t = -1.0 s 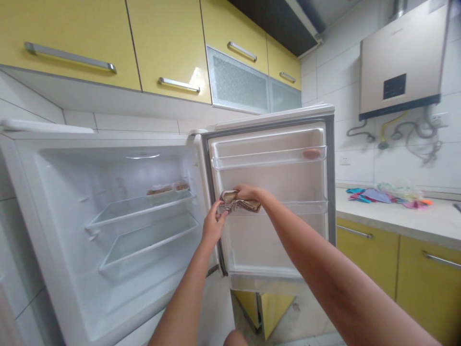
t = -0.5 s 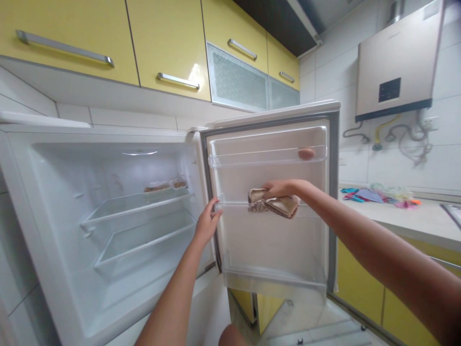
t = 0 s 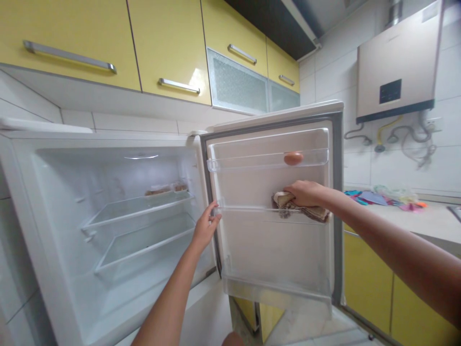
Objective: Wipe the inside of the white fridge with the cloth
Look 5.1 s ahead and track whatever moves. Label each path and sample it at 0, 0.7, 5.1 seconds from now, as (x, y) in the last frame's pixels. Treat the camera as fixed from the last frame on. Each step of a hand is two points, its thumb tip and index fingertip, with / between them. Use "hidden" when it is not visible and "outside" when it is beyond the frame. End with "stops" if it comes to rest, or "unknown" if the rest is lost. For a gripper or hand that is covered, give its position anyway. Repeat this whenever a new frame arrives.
brown and cream patterned cloth: (300, 205) (253, 202) (311, 205)
left hand: (220, 215)/(217, 202) (222, 213)/(218, 202) (224, 210)/(225, 206)
right hand: (294, 202)/(286, 197) (255, 212)/(241, 202) (303, 221)/(303, 206)

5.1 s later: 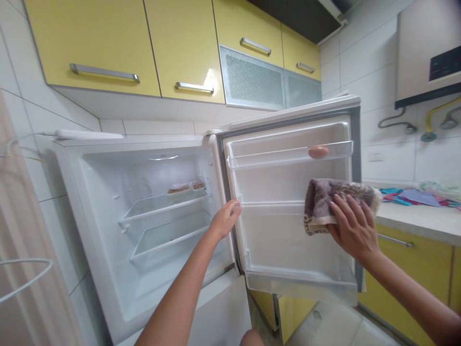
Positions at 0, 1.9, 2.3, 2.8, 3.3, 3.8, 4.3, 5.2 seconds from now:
brown and cream patterned cloth: (337, 204) hidden (326, 171) (247, 189) (241, 190) (235, 188) (208, 190) (258, 154)
white fridge door: (288, 202) (288, 210) (288, 211) (285, 211) (290, 212) stops
left hand: (241, 208)/(241, 204) (238, 208)/(239, 202) (237, 209)/(240, 204) (241, 207)/(242, 203) (226, 186)/(232, 185) (238, 188)/(229, 182) (204, 180)/(199, 179) (277, 166)/(277, 145)

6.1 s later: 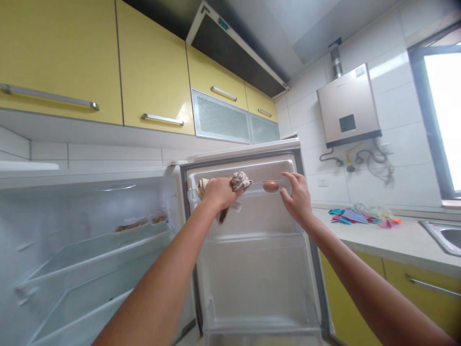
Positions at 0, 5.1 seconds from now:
brown egg: (271, 185) (285, 185)

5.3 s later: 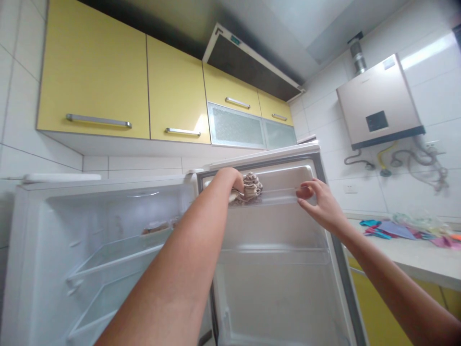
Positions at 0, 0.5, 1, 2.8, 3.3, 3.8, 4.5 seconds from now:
brown and cream patterned cloth: (246, 188) (234, 195) (287, 183) (265, 212) (283, 213) (284, 203) (285, 187)
left hand: (242, 199)/(239, 194) (228, 188)/(231, 190) (280, 173)/(281, 175) (265, 197)/(268, 203) (283, 196)/(285, 197) unknown
right hand: (299, 199)/(300, 188) (300, 199)/(301, 188) (300, 199)/(300, 187) (309, 198)/(300, 188) (310, 195)/(301, 188) stops

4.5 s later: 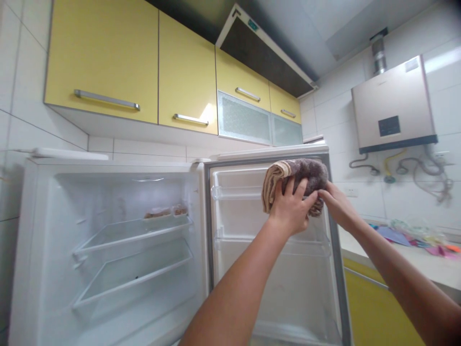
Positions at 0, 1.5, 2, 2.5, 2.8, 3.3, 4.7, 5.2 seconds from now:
brown and cream patterned cloth: (294, 183) (323, 186) (310, 211) (188, 295) (157, 333) (161, 338) (150, 342) (170, 319)
white fridge door: (272, 245) (278, 244) (287, 246) stops
left hand: (305, 213)/(317, 192) (243, 202)/(241, 191) (234, 211)/(239, 191) (162, 276)/(172, 274) (133, 332)/(137, 324) outside/(130, 332) (160, 292)/(164, 295) outside/(173, 322)
right hand: (317, 189)/(309, 183) (317, 209)/(315, 195) (286, 209)/(319, 198) (191, 282)/(178, 278) (187, 299)/(169, 309) (175, 318)/(170, 325) outside unknown

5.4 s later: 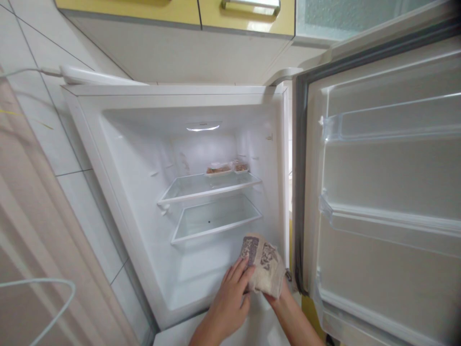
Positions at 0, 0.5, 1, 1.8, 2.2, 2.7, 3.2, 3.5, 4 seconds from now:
brown and cream patterned cloth: (261, 264) (240, 264) (223, 268) (242, 254) (219, 263) (214, 265) (252, 251) (221, 266) (198, 261)
left hand: (240, 296)/(254, 267) (197, 304)/(203, 289) (196, 305)/(203, 287) (195, 307)/(203, 287) (195, 306)/(195, 282) (194, 307)/(195, 283) (195, 308)/(196, 287) (198, 309)/(194, 286) (194, 309)/(195, 286)

